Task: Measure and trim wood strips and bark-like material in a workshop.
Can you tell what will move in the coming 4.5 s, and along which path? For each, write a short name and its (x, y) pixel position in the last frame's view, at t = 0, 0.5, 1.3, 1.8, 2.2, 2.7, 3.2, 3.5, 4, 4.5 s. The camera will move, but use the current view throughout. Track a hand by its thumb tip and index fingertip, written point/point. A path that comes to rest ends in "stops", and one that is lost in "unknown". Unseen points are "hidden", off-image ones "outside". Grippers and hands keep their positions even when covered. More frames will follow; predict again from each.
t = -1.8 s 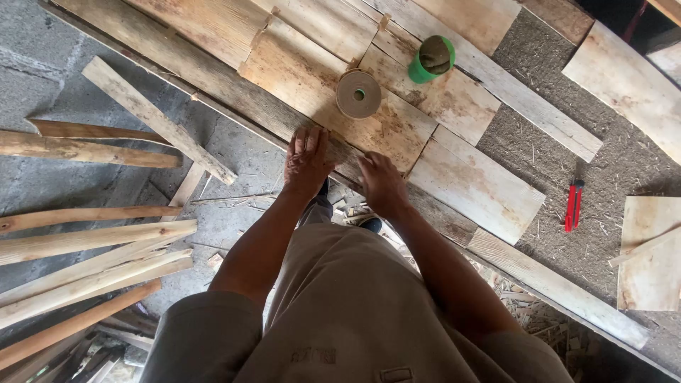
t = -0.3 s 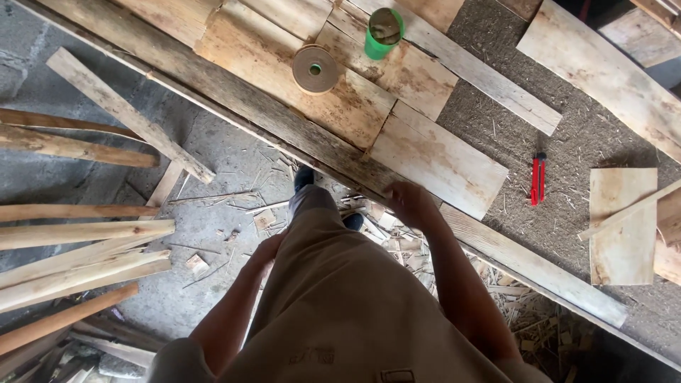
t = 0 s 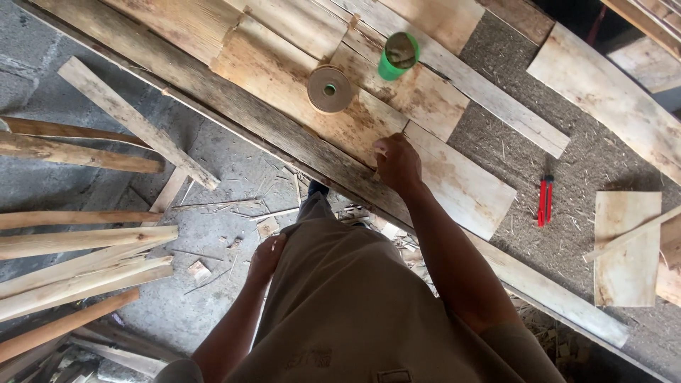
small piece of brown paper tape: hidden hidden (386, 117) (377, 95) (392, 87) (423, 46) (434, 51) (434, 52) (436, 38) (434, 39)
left hand: (283, 237)/(283, 239) (285, 178)/(281, 177) (339, 134)/(336, 127) (376, 102)/(373, 99) (391, 86)/(387, 85) (417, 41)/(417, 32) (428, 48)/(406, 34) (429, 43)/(404, 35) (431, 32)/(420, 13) (427, 34)/(420, 10)
right hand: (378, 154)/(373, 147) (366, 119)/(373, 113) (382, 119)/(383, 114) (379, 97)/(381, 90) (399, 91)/(402, 90) (428, 47)/(432, 46) (437, 46)/(455, 41) (439, 52)/(459, 47) (445, 40)/(462, 29) (445, 41)/(458, 28)

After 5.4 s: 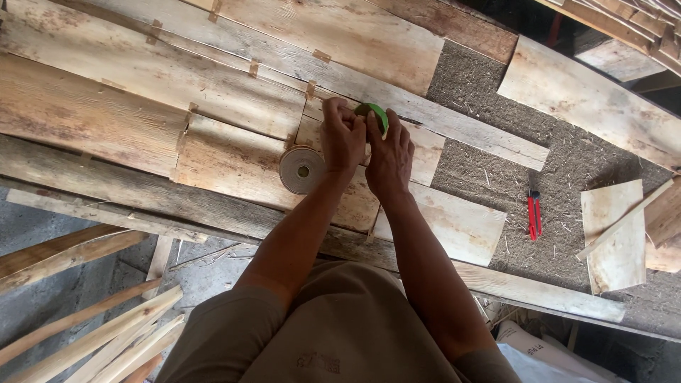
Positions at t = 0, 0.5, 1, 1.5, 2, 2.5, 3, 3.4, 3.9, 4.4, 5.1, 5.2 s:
small piece of brown paper tape: (364, 119) (375, 136) (435, 182) (481, 236) (475, 236) (477, 234) (475, 234) (476, 233) (474, 236) (432, 197) (378, 176) (376, 175)
short pale rectangular veneer sheet: (443, 222) (443, 222) (443, 222) (434, 226) (433, 226) (430, 225) (432, 225) (431, 223) (429, 225) (428, 230) stops
left hand: (359, 115)/(346, 102) (368, 138)/(352, 125) (376, 206)/(369, 188) (382, 234)/(381, 198) (383, 236)/(381, 198) (370, 222)/(378, 196) (367, 240)/(379, 196) (363, 222)/(377, 196) (365, 223)/(380, 196) (364, 218)/(378, 193) stops
right hand: (374, 154)/(371, 114) (383, 139)/(385, 136) (441, 185)/(441, 191) (484, 241)/(486, 244) (479, 240)/(481, 243) (480, 239)/(481, 243) (480, 239)/(481, 242) (479, 238)/(481, 241) (478, 240)/(480, 242) (438, 196)/(440, 196) (381, 173)/(383, 170) (381, 173)/(383, 169)

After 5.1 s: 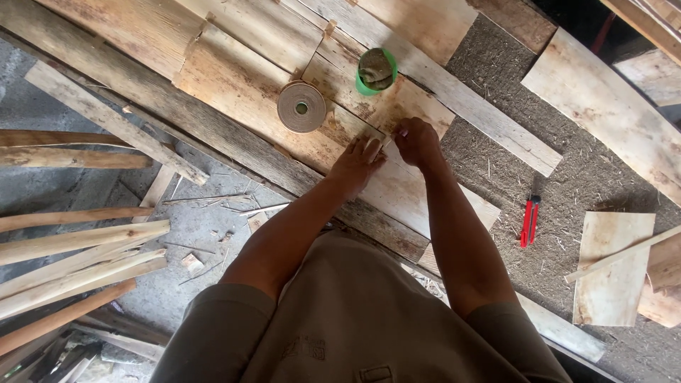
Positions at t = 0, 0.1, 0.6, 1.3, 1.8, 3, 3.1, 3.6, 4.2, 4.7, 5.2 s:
right hand: (392, 136)/(396, 134) (393, 136)/(396, 133) (392, 134)/(395, 132) (392, 132)/(403, 129) (386, 136)/(403, 130) (387, 136)/(403, 129) (386, 134)/(404, 129) (391, 132)/(403, 130) (383, 148)/(402, 129) (384, 141)/(400, 127) (386, 135)/(400, 129)

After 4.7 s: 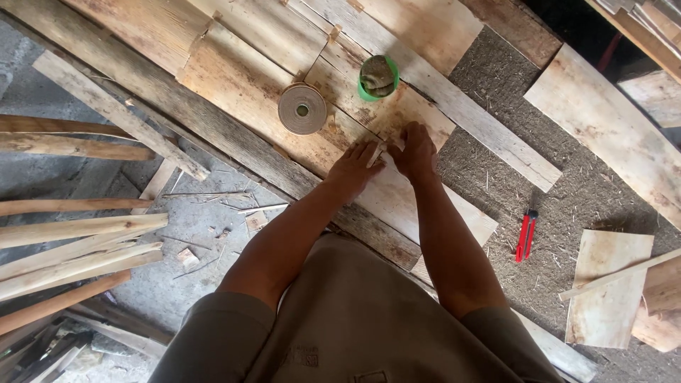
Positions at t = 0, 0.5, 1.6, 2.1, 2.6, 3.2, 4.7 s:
left hand: (356, 186)/(384, 162) (361, 179)/(384, 162) (360, 181)/(383, 164) (356, 183)/(383, 162) (354, 185)/(382, 163) (353, 188)/(384, 164) (290, 237)/(282, 222)
right hand: (387, 149)/(404, 137) (389, 143)/(404, 139) (391, 142)/(405, 141) (387, 148)/(404, 136) (396, 134)/(405, 135) (385, 146)/(402, 136) (497, 278)/(510, 277)

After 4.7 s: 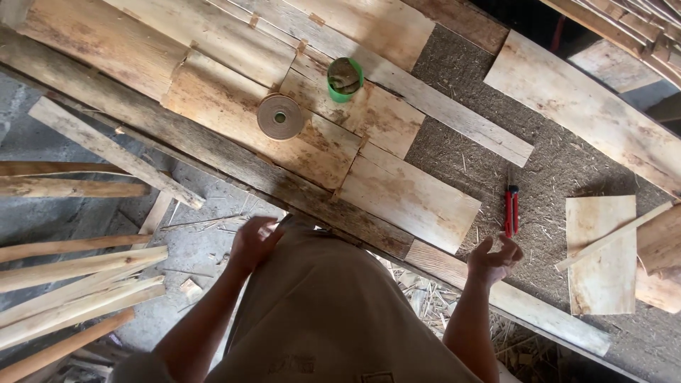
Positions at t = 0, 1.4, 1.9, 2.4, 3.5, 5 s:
left hand: (283, 232)/(274, 221) (263, 242)/(258, 251) (246, 220)/(244, 224) (237, 199)/(235, 211) (265, 230)/(256, 235) (276, 256)/(271, 263)
right hand: (490, 241)/(501, 237) (347, 184)/(352, 171) (324, 179)/(328, 166) (342, 184)/(348, 173) (489, 242)/(513, 238) (571, 265)/(588, 267)

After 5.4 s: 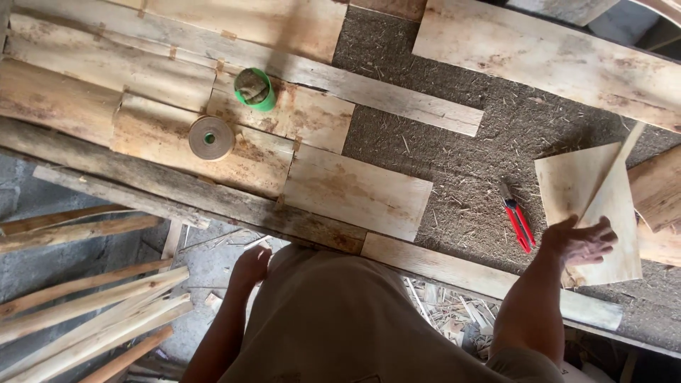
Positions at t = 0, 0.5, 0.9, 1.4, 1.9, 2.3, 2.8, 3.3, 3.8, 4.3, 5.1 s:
long wide pale veneer sheet: (569, 62) (569, 62) (569, 62) (569, 62) (572, 64) (531, 54) (517, 51) (518, 51) (509, 48) stops
left hand: (270, 256)/(270, 252) (368, 136)/(364, 139) (408, 85)/(407, 79) (418, 67)/(409, 59) (393, 84)/(393, 75) (357, 77)/(357, 74) (345, 74)/(346, 72) (350, 70)/(351, 66) (347, 71)/(342, 66) (341, 72)/(338, 68) (343, 71)/(341, 60)
right hand: (575, 214)/(597, 220) (505, 197)/(532, 191) (507, 196)/(533, 192) (503, 199)/(528, 194) (499, 197)/(523, 193) (497, 196)/(521, 193) stops

